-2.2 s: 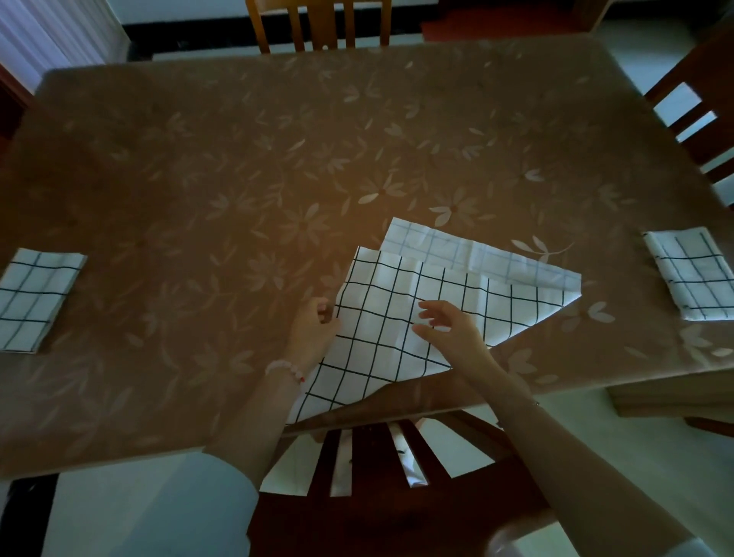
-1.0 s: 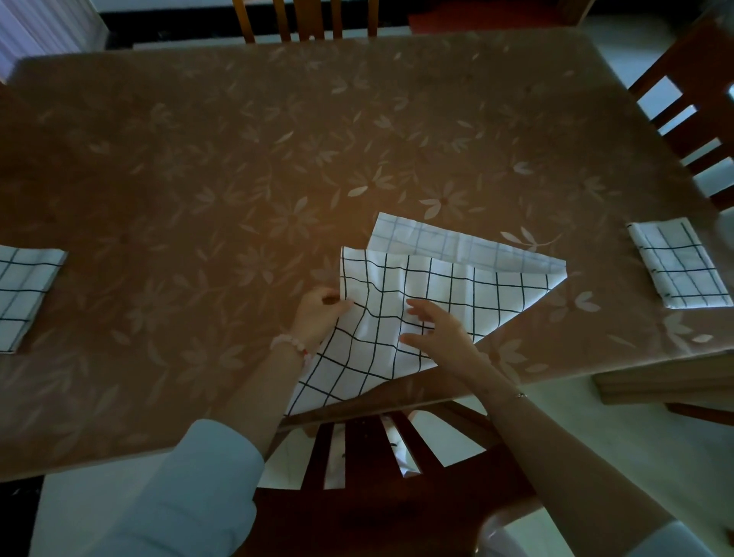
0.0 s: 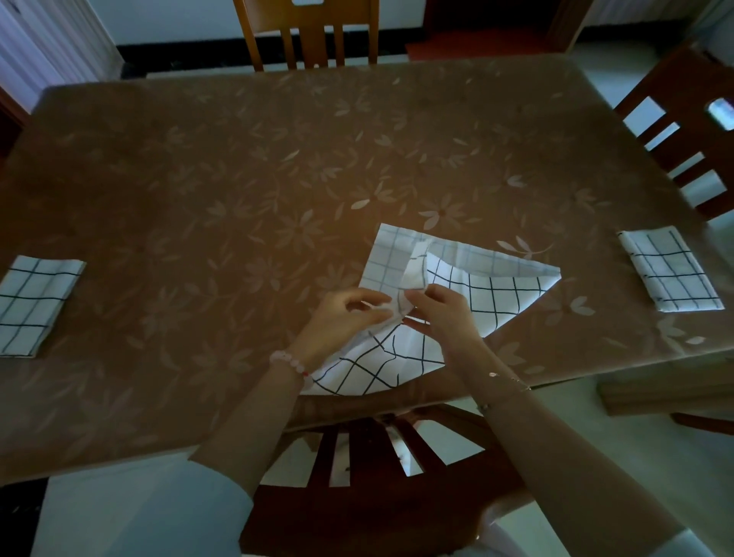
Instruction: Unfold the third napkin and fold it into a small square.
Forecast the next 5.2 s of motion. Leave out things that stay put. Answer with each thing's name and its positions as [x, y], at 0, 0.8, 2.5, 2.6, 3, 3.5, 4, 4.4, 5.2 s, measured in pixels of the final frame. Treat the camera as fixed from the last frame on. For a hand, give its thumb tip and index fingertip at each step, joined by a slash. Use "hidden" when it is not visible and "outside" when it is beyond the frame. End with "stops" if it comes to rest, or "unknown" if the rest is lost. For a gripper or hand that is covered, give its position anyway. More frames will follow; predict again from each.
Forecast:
white napkin with black grid pattern: [422, 289] [424, 301] [349, 281] [348, 279] [365, 270] [372, 263] [373, 265] [371, 263] [351, 267]
left hand: [391, 307]/[392, 298] [366, 289]/[357, 277] unknown
right hand: [409, 296]/[405, 301] [455, 311]/[450, 310] [457, 321]/[463, 308] [461, 316]/[464, 304] [473, 282]/[488, 271] [365, 356]/[365, 317] [400, 367]/[396, 333] [404, 358]/[395, 334] [434, 348]/[404, 326]

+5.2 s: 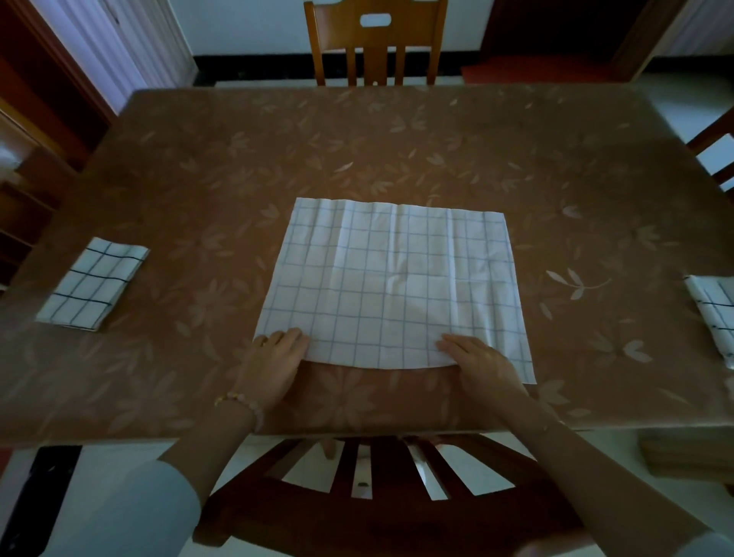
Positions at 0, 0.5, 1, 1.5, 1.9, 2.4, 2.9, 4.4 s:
white napkin with black grid pattern: [396, 281] [397, 280] [393, 281] [393, 304] [391, 327] [397, 297] [400, 295] [403, 292]
left hand: [281, 363]/[294, 351] [247, 377]/[265, 357] [264, 339]/[267, 342] [253, 328]/[254, 329] [249, 309]/[250, 313] [256, 259]/[258, 261] [273, 262]/[270, 258] [355, 323]/[351, 323]
right hand: [470, 374]/[441, 347] [491, 359]/[481, 358] [518, 358]/[511, 362] [532, 347]/[545, 362] [540, 326]/[549, 338] [526, 287]/[538, 301] [521, 304]/[534, 314] [463, 255]/[461, 240]

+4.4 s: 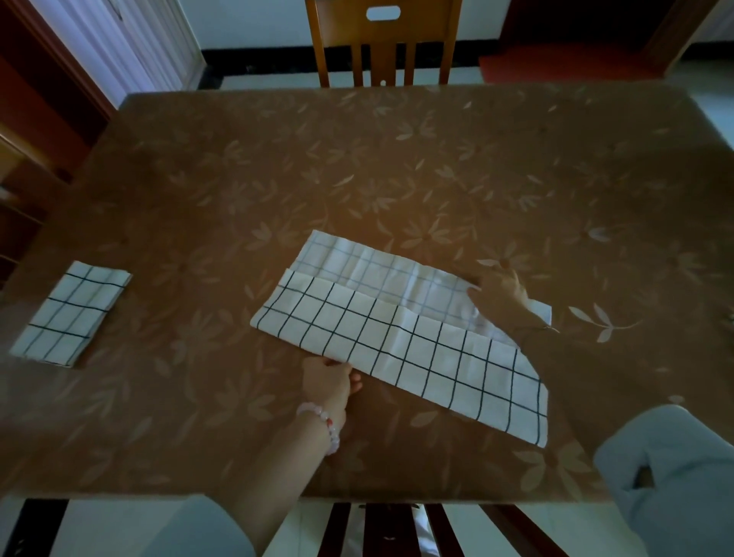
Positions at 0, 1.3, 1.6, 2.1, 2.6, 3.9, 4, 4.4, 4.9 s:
white napkin with black grid pattern: [404, 328] [363, 348] [378, 346] [371, 345] [387, 335] [384, 344] [384, 347] [385, 356] [383, 361]
left hand: [348, 366]/[345, 364] [308, 299]/[320, 288] [329, 303]/[338, 284] [387, 441]/[365, 407] [316, 418]/[327, 409] [347, 430]/[354, 406] [348, 431]/[354, 406] [341, 426]/[348, 409] [333, 423]/[338, 401]
right hand: [473, 287]/[471, 268] [408, 395]/[413, 403] [387, 408]/[393, 420] [449, 357]/[449, 367] [442, 384]/[443, 387] [404, 339]/[404, 343] [402, 354]/[404, 356] [407, 393]/[408, 394] [398, 407]/[402, 410]

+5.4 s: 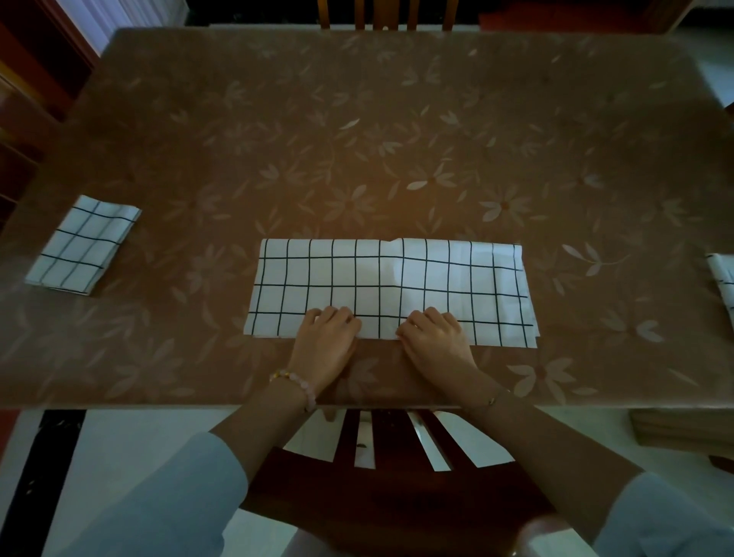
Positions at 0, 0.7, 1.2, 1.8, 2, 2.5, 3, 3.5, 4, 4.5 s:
left hand: [351, 336]/[350, 339] [346, 341]/[348, 337] [346, 341]/[350, 336] [348, 342]/[350, 338] [349, 340]/[350, 338] [384, 330]/[400, 311] [392, 323]/[394, 294] [393, 324]/[395, 289] [384, 285]/[394, 275] [403, 276]/[402, 252]
right hand: [407, 334]/[407, 334] [469, 333]/[465, 333] [537, 333]/[533, 331] [542, 342]/[533, 340] [534, 346]/[530, 344] [540, 362]/[531, 349] [540, 339]/[525, 334] [406, 312]/[398, 298] [400, 308]/[399, 285] [402, 305]/[402, 288]

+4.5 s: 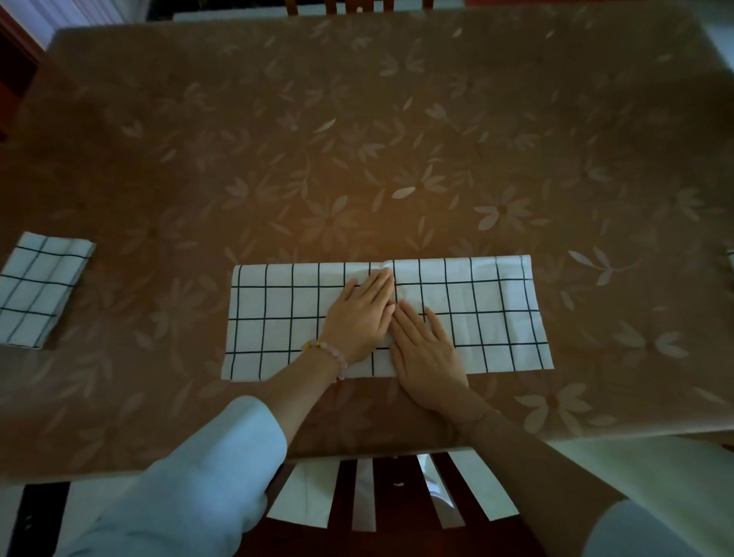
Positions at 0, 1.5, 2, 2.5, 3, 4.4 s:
left hand: [393, 304]/[391, 273] [363, 288]/[357, 256] [367, 291]/[369, 263] [366, 293]/[370, 263] [365, 294]/[368, 265] [326, 317]/[334, 293]
right hand: [394, 336]/[393, 313] [399, 287]/[409, 256] [415, 284]/[417, 251] [467, 263]/[493, 233] [393, 307]/[404, 275] [404, 323]/[406, 289]

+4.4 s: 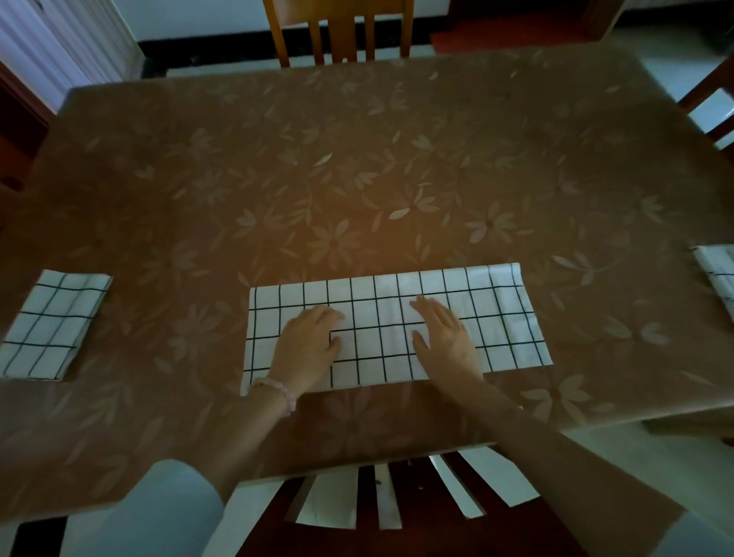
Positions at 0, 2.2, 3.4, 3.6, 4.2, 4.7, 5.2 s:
white napkin with black grid pattern: [390, 327] [406, 317] [402, 312] stops
left hand: [339, 329]/[344, 307] [353, 367]/[344, 364] [351, 358]/[325, 344] [347, 361]/[329, 354] [350, 361]/[323, 352] [342, 339]/[353, 311] [321, 354]/[324, 325]
right hand: [412, 330]/[411, 299] [473, 368]/[467, 366] [453, 399]/[426, 377] [456, 399]/[429, 377] [443, 391]/[420, 366] [430, 385]/[410, 362] [438, 380]/[411, 356]

